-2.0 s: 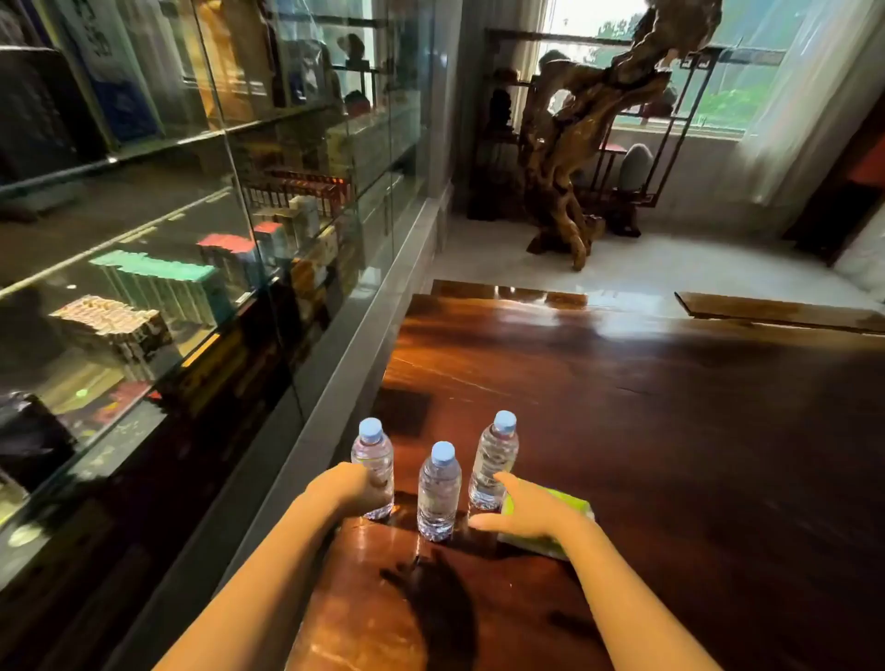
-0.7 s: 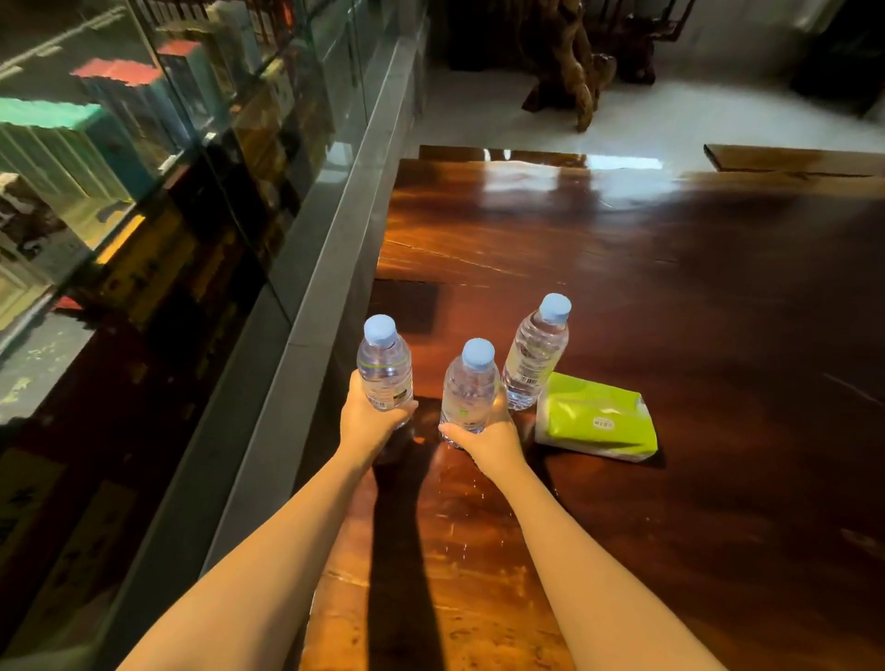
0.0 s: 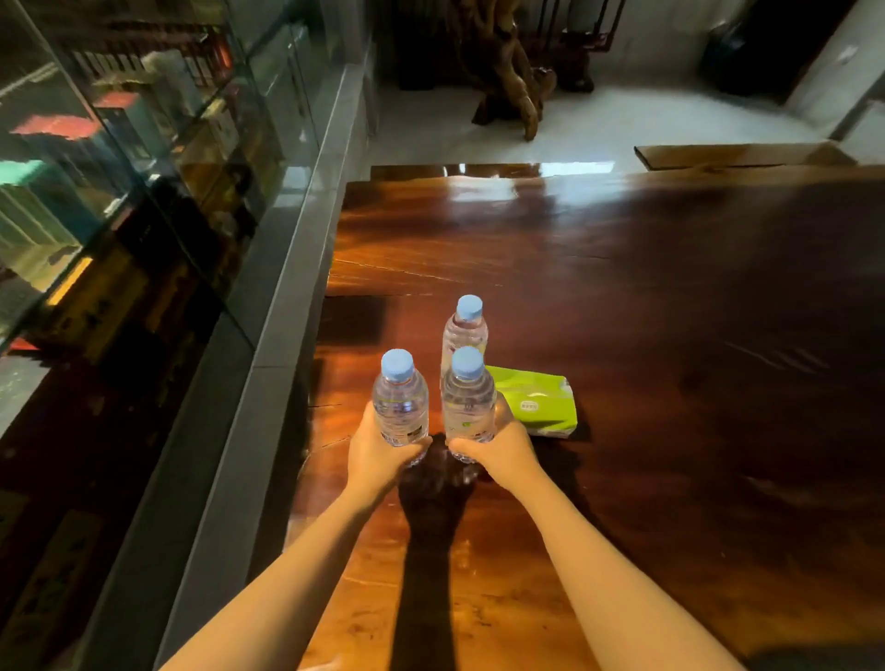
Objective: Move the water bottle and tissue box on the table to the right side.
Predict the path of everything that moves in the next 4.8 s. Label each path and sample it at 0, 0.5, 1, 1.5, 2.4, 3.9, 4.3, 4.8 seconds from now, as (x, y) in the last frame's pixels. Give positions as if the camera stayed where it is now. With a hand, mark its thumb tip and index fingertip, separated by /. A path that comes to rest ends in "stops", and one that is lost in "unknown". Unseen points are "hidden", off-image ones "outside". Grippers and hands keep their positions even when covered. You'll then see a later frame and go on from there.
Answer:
clear water bottle with blue cap: (401, 407) (559, 379) (700, 365) stops
clear water bottle with blue cap: (467, 403) (626, 378) (769, 370) stops
clear water bottle with blue cap: (465, 333) (465, 333) (465, 333) (465, 333) (465, 333) (472, 349) (571, 383) (739, 432)
green tissue pack: (530, 401) (530, 401) (530, 401) (530, 401) (530, 401) (530, 399) (623, 428) (768, 463)
left hand: (432, 443)/(401, 406) (608, 423)/(558, 381) (734, 409)/(686, 366) (715, 407)/(690, 373) (661, 429)/(636, 404) (492, 379)/(462, 348) (580, 417)/(559, 374) (736, 466)/(707, 414)
right hand: (445, 445)/(471, 392) (582, 428)/(601, 375) (716, 416)/(742, 367) (717, 407)/(734, 372) (694, 434)/(719, 424) (527, 423)/(521, 371) (618, 456)/(615, 396) (746, 486)/(758, 429)

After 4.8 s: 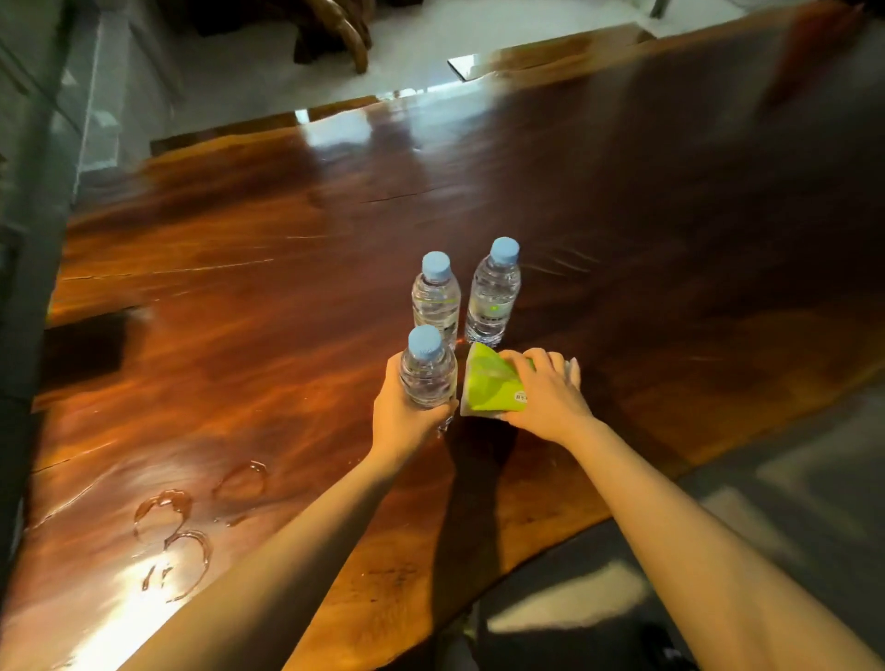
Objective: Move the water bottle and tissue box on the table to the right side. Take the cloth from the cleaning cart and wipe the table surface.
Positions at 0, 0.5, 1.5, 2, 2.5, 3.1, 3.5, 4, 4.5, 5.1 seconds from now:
clear water bottle with blue cap: (429, 376) (489, 358) (466, 349) stops
green tissue pack: (509, 383) (545, 366) (553, 374) stops
left hand: (459, 403)/(424, 359) (514, 386)/(487, 340) (475, 384)/(453, 336) (323, 367)/(294, 322) outside outside unknown
right hand: (492, 412)/(500, 352) (538, 393)/(546, 341) (522, 375)/(530, 315) (368, 272)/(395, 249) outside outside unknown

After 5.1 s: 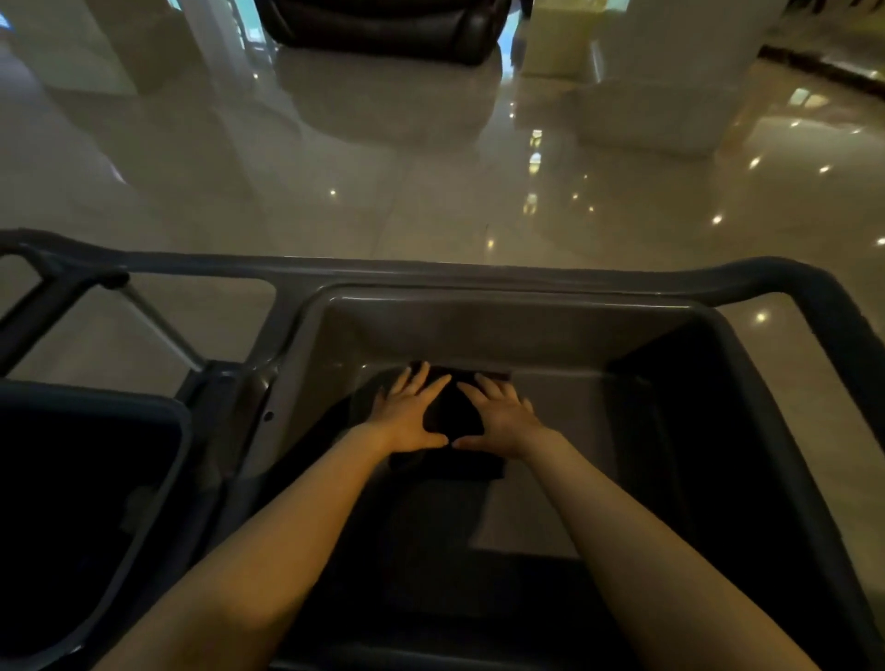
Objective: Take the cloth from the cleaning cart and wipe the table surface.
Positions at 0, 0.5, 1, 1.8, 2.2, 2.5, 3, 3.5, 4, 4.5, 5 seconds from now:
dark gray cloth: (448, 419) (444, 419) (465, 441) outside hidden hidden hidden hidden hidden hidden hidden
left hand: (445, 442)/(447, 374) (445, 435)/(437, 385) (450, 429)/(448, 405) outside unknown
right hand: (455, 443)/(460, 378) (449, 432)/(450, 386) (477, 432)/(463, 410) outside unknown

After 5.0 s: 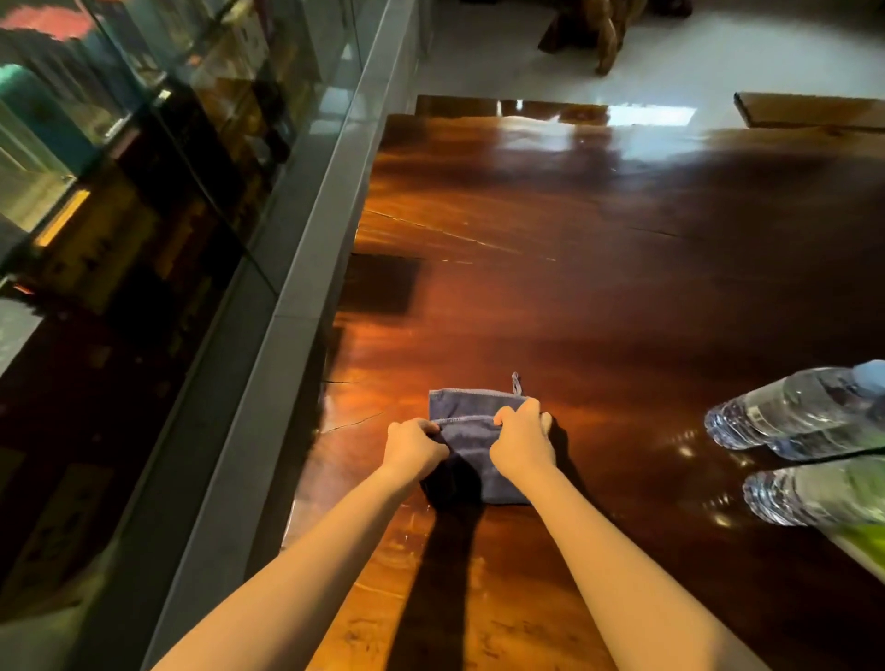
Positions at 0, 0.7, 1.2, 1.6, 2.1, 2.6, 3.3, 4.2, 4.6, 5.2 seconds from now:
dark gray cloth: (477, 445) (460, 479) (415, 429) (387, 367) (378, 445) (501, 428) (508, 498) (379, 470) (448, 524) (582, 578)
left hand: (441, 452)/(438, 433) (383, 459)/(378, 425) (372, 507)/(347, 466) (373, 504)/(342, 469) (362, 531)/(325, 498) (371, 534)/(333, 492) (374, 534)/(329, 494) (371, 547)/(324, 506) (375, 581)/(343, 551) (378, 582)/(332, 536)
right hand: (509, 440)/(500, 424) (418, 504)/(420, 453) (370, 452)/(377, 406) (348, 382)/(354, 343) (339, 472)/(335, 427) (464, 433)/(469, 393) (462, 476)/(498, 443) (338, 491)/(336, 446) (412, 550)/(398, 503) (529, 582)/(532, 525)

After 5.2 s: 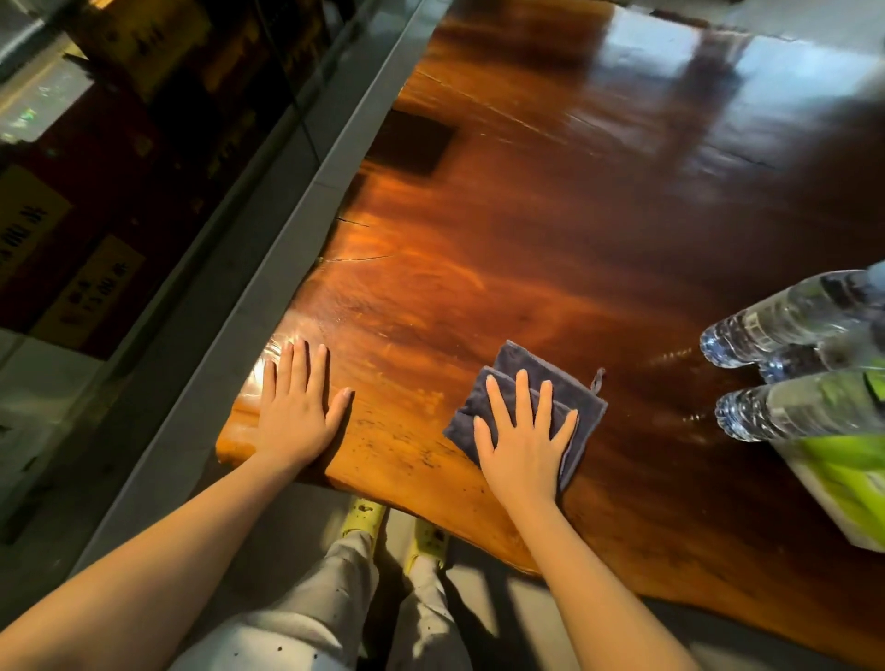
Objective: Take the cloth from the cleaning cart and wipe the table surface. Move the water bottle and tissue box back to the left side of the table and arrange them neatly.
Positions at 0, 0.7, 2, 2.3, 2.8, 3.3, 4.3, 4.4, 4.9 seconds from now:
clear water bottle with blue cap: (788, 320) (788, 320) (788, 320) (788, 320) (776, 313) (771, 316) (439, 206) (418, 202) (365, 187)
clear water bottle with blue cap: (805, 407) (805, 407) (805, 407) (805, 407) (781, 397) (779, 399) (509, 237) (485, 229) (422, 209)
dark gray cloth: (526, 418) (418, 419) (384, 375) stops
left hand: (346, 385)/(316, 344) (341, 389)/(315, 346) (547, 365)/(555, 308) (741, 378)/(752, 283) (840, 352)/(842, 277) (834, 350)/(816, 290) (460, 218)/(437, 168) (437, 212)/(414, 161) (380, 197)/(360, 152)
right hand: (480, 422)/(497, 380) (375, 406)/(411, 370) (601, 371)/(603, 368) (878, 398)/outside (800, 392)/outside (783, 389)/outside (471, 234)/(521, 204) (446, 225)/(496, 191) (380, 214)/(426, 166)

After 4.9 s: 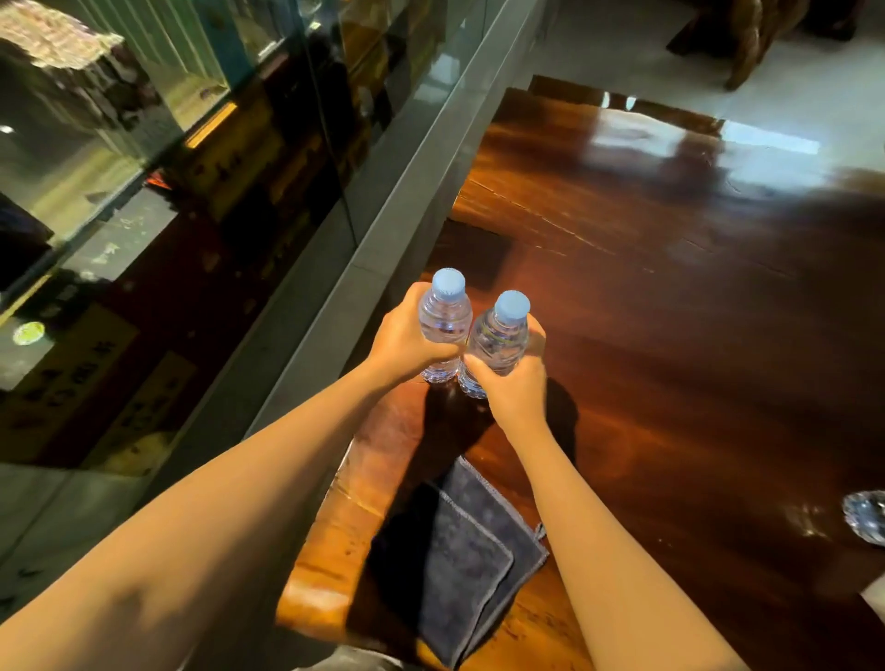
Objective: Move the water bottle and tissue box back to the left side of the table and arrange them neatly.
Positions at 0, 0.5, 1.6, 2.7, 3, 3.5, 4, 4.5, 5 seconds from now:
clear water bottle with blue cap: (867, 516) (867, 516) (867, 516) (880, 475) (768, 416) (592, 365) (553, 360) (554, 364) (557, 368)
green tissue pack: (875, 598) (875, 598) (875, 598) (853, 555) (770, 484) (648, 417) (602, 397) (606, 412) (631, 422)
left hand: (467, 345)/(446, 297) (464, 361)/(437, 297) (848, 549)/outside outside (833, 473)/(810, 405) (633, 400)/(606, 348) (585, 391)/(554, 358) (569, 392)/(540, 378) (499, 429)/(509, 408)
right hand: (463, 358)/(512, 313) (469, 375)/(510, 326) outside outside (812, 541)/(849, 469) (664, 462)/(680, 386) (607, 436)/(618, 363) (598, 444)/(610, 368) (587, 463)/(600, 417)

